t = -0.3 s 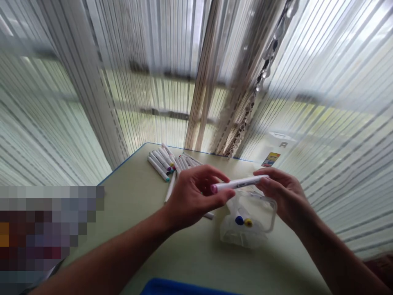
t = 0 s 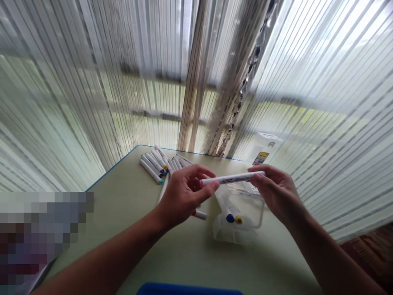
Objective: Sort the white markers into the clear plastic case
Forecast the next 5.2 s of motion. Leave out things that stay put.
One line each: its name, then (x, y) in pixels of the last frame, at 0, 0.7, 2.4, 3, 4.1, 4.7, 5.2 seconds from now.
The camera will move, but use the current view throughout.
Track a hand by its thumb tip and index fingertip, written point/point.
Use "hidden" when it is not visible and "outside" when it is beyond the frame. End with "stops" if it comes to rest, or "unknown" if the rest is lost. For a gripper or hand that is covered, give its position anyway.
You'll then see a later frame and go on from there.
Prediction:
white marker with pink ends: (232, 178) (247, 186) (245, 216) (240, 204) (241, 208) stops
white marker with green ends: (190, 162) (190, 162) (190, 162) (190, 162) (190, 162) (197, 161) (231, 155)
left hand: (221, 188)/(216, 181) (223, 184)/(220, 183) (217, 191)/(221, 192) (220, 191)/(222, 191) (194, 175)/(196, 178) (194, 175)/(197, 177) (203, 163)/(198, 150)
right hand: (253, 175)/(251, 171) (273, 196)/(270, 183) (254, 240)/(248, 223) (250, 224)/(240, 221) (198, 166)/(199, 165) (204, 163)/(204, 161) (257, 156)/(248, 162)

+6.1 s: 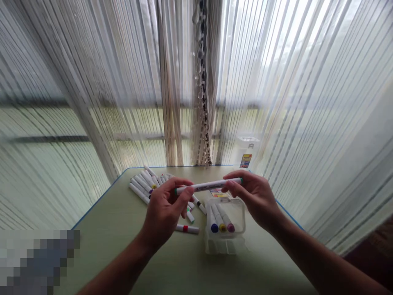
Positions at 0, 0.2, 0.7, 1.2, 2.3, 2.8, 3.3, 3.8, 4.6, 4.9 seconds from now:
left hand: (195, 189)/(193, 188) (198, 179)/(197, 181) (198, 187)/(197, 186) (195, 190)/(196, 184) (193, 186)/(197, 187) (202, 193)/(198, 191) (192, 185)/(196, 188) (201, 193)/(198, 190) (195, 189)/(197, 187) (194, 190)/(197, 187)
right hand: (225, 184)/(224, 182) (233, 177)/(226, 178) (228, 184)/(224, 180) (230, 183)/(226, 182) (229, 189)/(227, 182) (228, 189)/(228, 186) (227, 192)/(226, 182) (228, 186)/(226, 183) (232, 181)/(225, 181) (228, 188)/(225, 181)

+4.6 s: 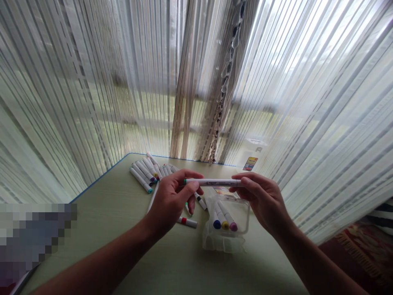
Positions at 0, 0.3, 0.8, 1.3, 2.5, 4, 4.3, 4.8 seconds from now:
right hand: (241, 178)/(233, 178) (235, 185)/(232, 178) (231, 189)/(232, 180) (235, 185)/(233, 178) (233, 190)/(234, 181) (234, 186)/(232, 180) stops

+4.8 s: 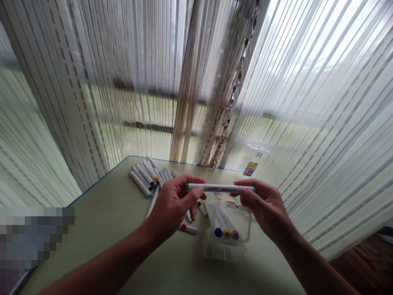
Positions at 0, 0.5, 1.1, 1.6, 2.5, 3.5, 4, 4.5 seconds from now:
left hand: (205, 186)/(205, 185) (206, 185)/(205, 186) (193, 177)/(202, 177) (201, 181)/(202, 182) (205, 184)/(203, 184) (207, 187)/(205, 185) (207, 191)/(205, 185) (209, 189)/(206, 188)
right hand: (238, 191)/(234, 186) (241, 187)/(234, 183) (248, 179)/(235, 177) (242, 183)/(233, 181) (239, 187)/(233, 183) (239, 189)/(234, 184) (237, 191)/(234, 182) (238, 192)/(235, 188)

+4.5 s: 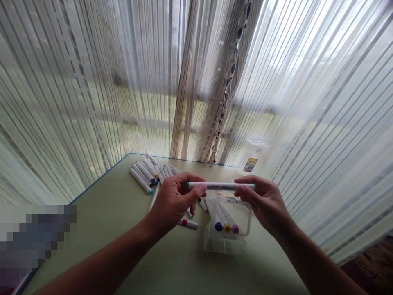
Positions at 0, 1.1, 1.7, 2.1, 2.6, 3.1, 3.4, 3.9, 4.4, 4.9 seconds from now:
left hand: (209, 185)/(206, 185) (209, 185)/(206, 180) (201, 177)/(205, 176) (202, 178)/(205, 178) (207, 182)/(205, 184) (204, 178)/(204, 179) (211, 192)/(205, 187) (206, 182)/(206, 182) (211, 188)/(207, 187) (210, 187)/(207, 186)
right hand: (237, 188)/(235, 184) (241, 185)/(237, 179) (249, 178)/(238, 176) (247, 178)/(237, 178) (243, 180)/(236, 180) (244, 180)/(237, 179) (239, 185)/(237, 184) (241, 186)/(236, 181) (240, 185)/(238, 185) (239, 188)/(238, 184)

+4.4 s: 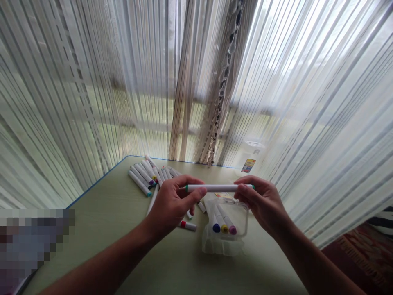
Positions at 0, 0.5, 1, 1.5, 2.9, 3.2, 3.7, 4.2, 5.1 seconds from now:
left hand: (208, 189)/(204, 188) (207, 188)/(204, 187) (199, 179)/(203, 177) (208, 188)/(204, 187) (206, 187)/(204, 184) (210, 194)/(205, 192) (196, 176)/(202, 178) (209, 190)/(205, 188) (206, 186)/(205, 184)
right hand: (237, 186)/(235, 186) (235, 189)/(235, 185) (247, 179)/(235, 176) (237, 186)/(236, 183) (240, 182)/(233, 181) (235, 187)/(233, 185) (246, 175)/(233, 175) (237, 185)/(235, 182) (237, 184)/(234, 179)

